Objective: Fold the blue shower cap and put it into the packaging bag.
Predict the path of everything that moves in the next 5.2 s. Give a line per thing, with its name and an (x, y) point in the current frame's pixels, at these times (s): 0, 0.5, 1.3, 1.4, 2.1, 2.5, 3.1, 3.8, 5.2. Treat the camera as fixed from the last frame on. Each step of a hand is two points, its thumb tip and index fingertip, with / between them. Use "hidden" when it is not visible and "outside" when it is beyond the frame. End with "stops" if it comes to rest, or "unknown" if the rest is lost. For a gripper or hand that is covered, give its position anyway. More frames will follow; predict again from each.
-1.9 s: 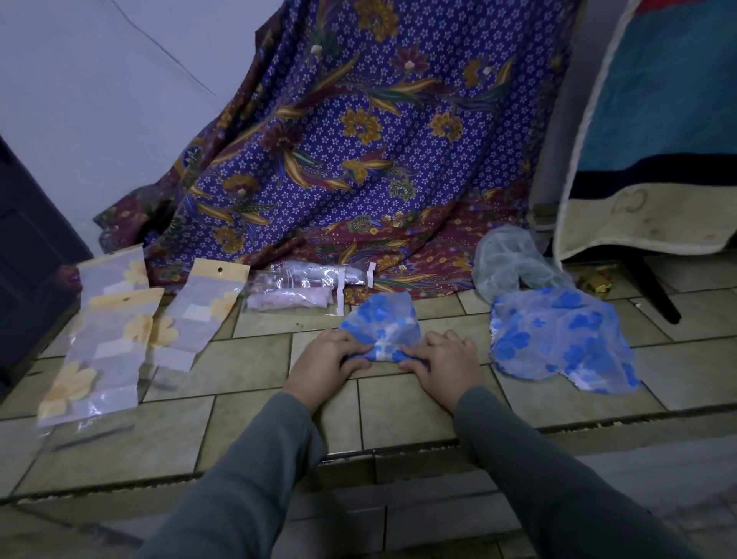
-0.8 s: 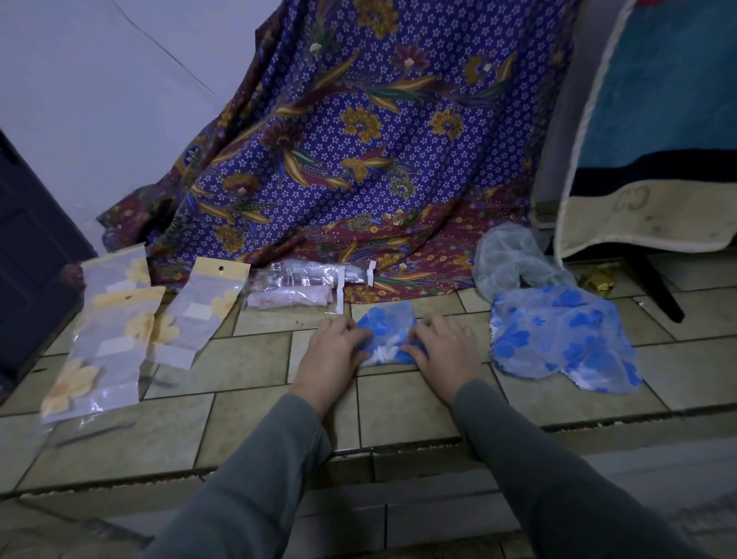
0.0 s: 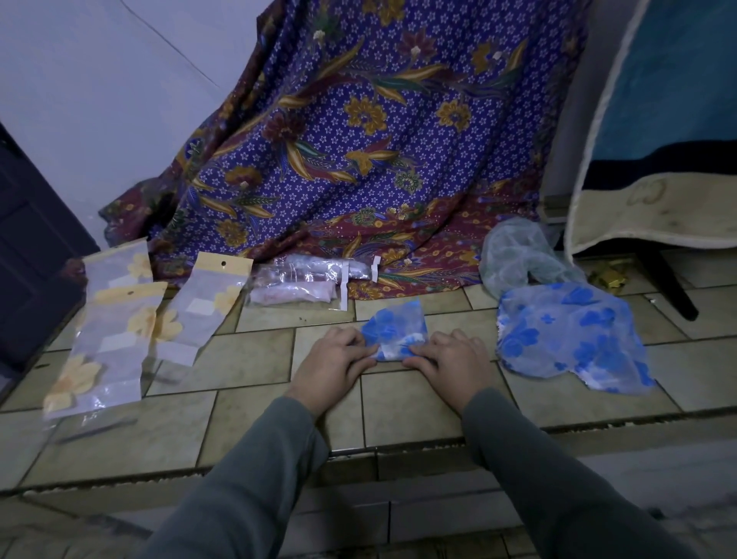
blue floral shower cap: (395, 332) (393, 332) (391, 341) (392, 342) (398, 350) (399, 348) (400, 346) (399, 349) (182, 321)
packaging bag with yellow header: (201, 308) (201, 308) (201, 308) (201, 308) (201, 308) (201, 308) (201, 308) (201, 308) (198, 291)
left hand: (377, 357)/(377, 350) (370, 344)/(366, 342) (377, 359)/(374, 349) (382, 367)/(375, 349) (376, 351)/(376, 345) (374, 347)/(378, 344) (390, 354)/(386, 338) (383, 344)/(383, 340) (171, 333)/(165, 340)
right hand: (404, 354)/(408, 341) (409, 332)/(408, 336) (409, 351)/(411, 353) (405, 356)/(410, 348) (417, 347)/(418, 346) (416, 338)/(422, 333) (413, 349)/(415, 335) (414, 338)/(412, 334) (204, 347)/(203, 337)

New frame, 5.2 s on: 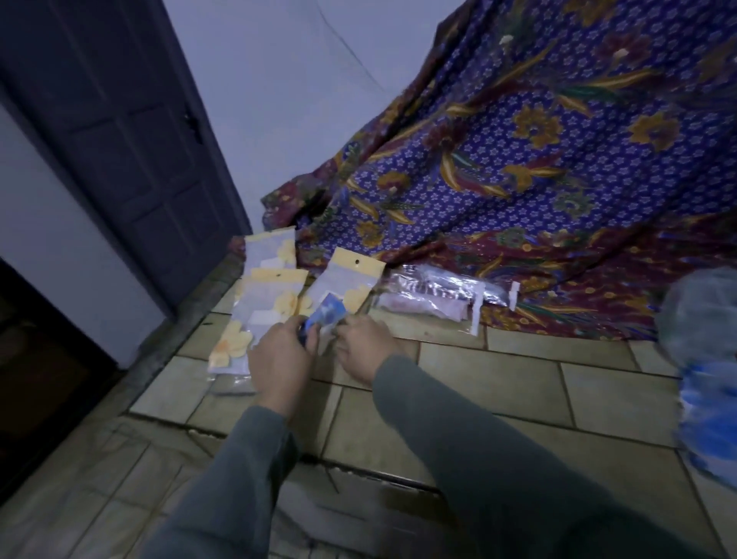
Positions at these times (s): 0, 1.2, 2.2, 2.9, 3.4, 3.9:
blue floral shower cap: (324, 313) (371, 239) (488, 364) (469, 386) (458, 385) (456, 376)
packaging bag with yellow header: (342, 288) (455, 234) (608, 457) (611, 439) (595, 434) (580, 423)
left hand: (314, 323)/(306, 328) (368, 253)/(368, 252) (481, 368)/(477, 365) (471, 383)/(462, 374) (454, 383)/(458, 374) (449, 363)/(430, 365)
right hand: (337, 341)/(335, 331) (498, 202)/(489, 187) (503, 391)/(496, 371) (507, 382)/(506, 382) (491, 402)/(485, 380) (510, 391)/(500, 359)

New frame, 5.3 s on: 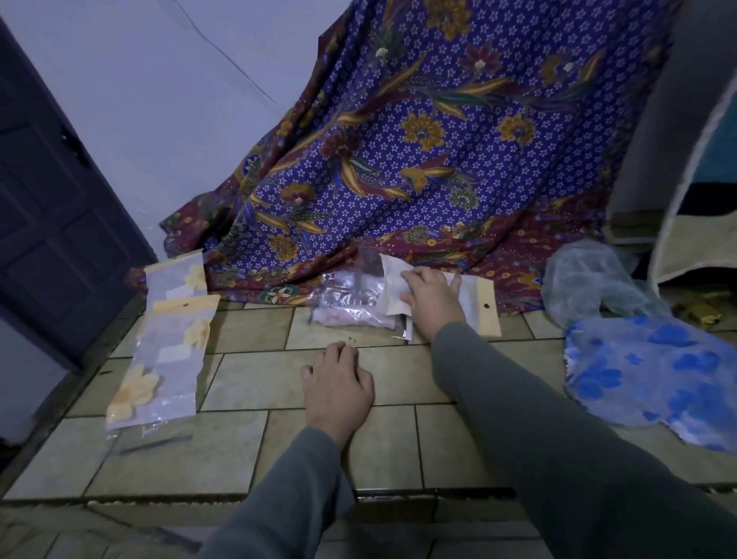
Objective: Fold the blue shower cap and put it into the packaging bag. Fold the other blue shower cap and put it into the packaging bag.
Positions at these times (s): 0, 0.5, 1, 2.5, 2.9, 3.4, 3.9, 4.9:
blue floral shower cap: (653, 375) (653, 375) (679, 377) (437, 381) (427, 393) (429, 405) (448, 363) (416, 348)
packaging bag with yellow header: (443, 297) (438, 305) (461, 319) stops
left hand: (359, 369)/(355, 357) (367, 364)/(362, 346) (443, 370)/(430, 350) (428, 320)/(424, 321) (404, 321)/(416, 323) (417, 355)/(382, 352) (420, 325)/(406, 338) (386, 374)/(395, 371)
right hand: (410, 292)/(404, 271) (410, 316)/(409, 295) (568, 411)/(562, 372) (484, 303)/(479, 312) (449, 339)/(456, 321) (465, 337)/(465, 355) (490, 345)/(485, 352) (437, 419)/(443, 369)

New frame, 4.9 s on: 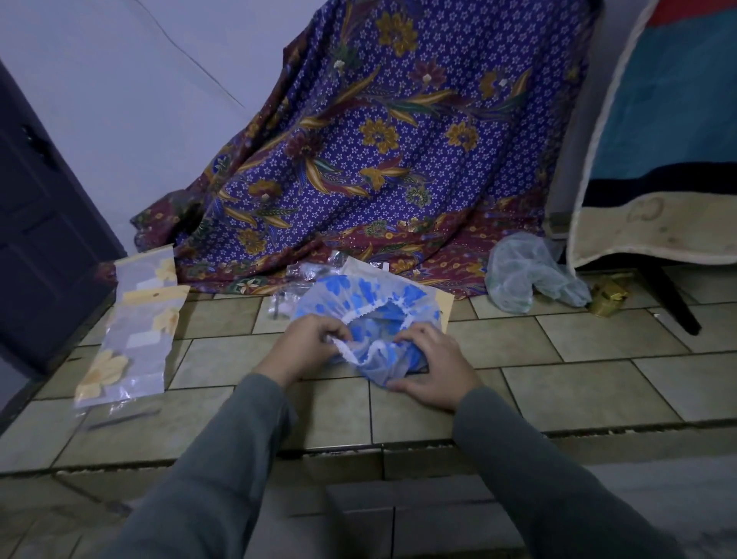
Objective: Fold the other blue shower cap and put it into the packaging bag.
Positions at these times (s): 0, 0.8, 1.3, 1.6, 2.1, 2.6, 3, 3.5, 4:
blue floral shower cap: (368, 324) (343, 330) (336, 323) (358, 357) (386, 393) (389, 396) (386, 389) (375, 412) (376, 404)
left hand: (343, 349)/(349, 344) (383, 410)/(368, 369) (351, 375)/(342, 367) (380, 333)/(378, 336) (358, 297)/(348, 311) (373, 304)/(368, 281) (342, 298)/(334, 304) (363, 318)/(363, 308) (363, 314)/(363, 311)
right hand: (385, 384)/(392, 343) (394, 366)/(388, 336) (423, 336)/(408, 334) (412, 331)/(411, 314) (414, 296)/(421, 309) (400, 297)/(402, 306) (411, 311)/(421, 323) (375, 320)/(387, 315) (392, 310)/(404, 312)

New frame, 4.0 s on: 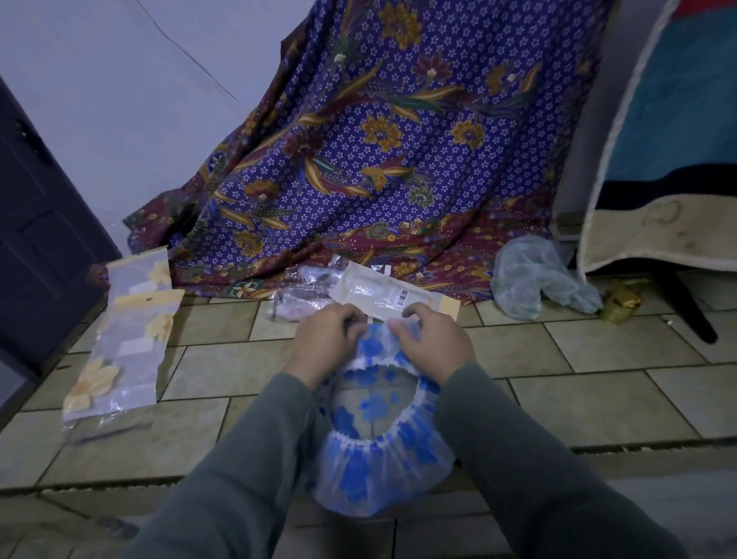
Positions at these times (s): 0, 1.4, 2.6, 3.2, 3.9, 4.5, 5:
blue floral shower cap: (378, 417) (377, 387) (376, 378) (372, 361) (373, 364) (371, 357) (379, 361)
left hand: (364, 322)/(364, 319) (382, 368)/(357, 323) (362, 407)/(340, 413) (314, 356)/(314, 362) (313, 348)/(305, 346) (382, 379)/(378, 341) (362, 378)/(347, 334)
right hand: (394, 318)/(407, 320) (385, 361)/(399, 332) (421, 460)/(419, 415) (428, 361)/(430, 364) (423, 335)/(435, 337) (373, 346)/(372, 335) (412, 357)/(410, 326)

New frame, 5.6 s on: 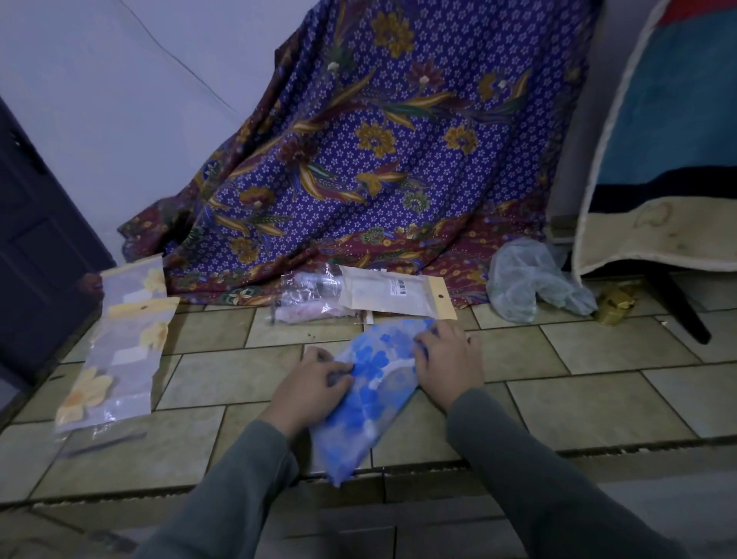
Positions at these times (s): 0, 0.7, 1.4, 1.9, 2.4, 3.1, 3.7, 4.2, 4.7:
blue floral shower cap: (371, 390) (401, 365) (411, 381) (416, 364) (425, 364) (424, 352) stops
left hand: (352, 374)/(351, 363) (387, 392)/(387, 378) (379, 393)/(388, 364) (393, 385)/(393, 361) (421, 442)/(417, 411) (419, 430)/(413, 410) (421, 405)/(412, 406) (424, 410)/(423, 404) (423, 427)/(423, 403)
right hand: (416, 344)/(418, 335) (399, 405)/(401, 391) (430, 359)/(443, 330) (418, 354)/(423, 336) (428, 421)/(427, 401) (439, 422)/(443, 421) (443, 396)/(453, 411) (440, 409)/(443, 404) (434, 420)/(441, 410)

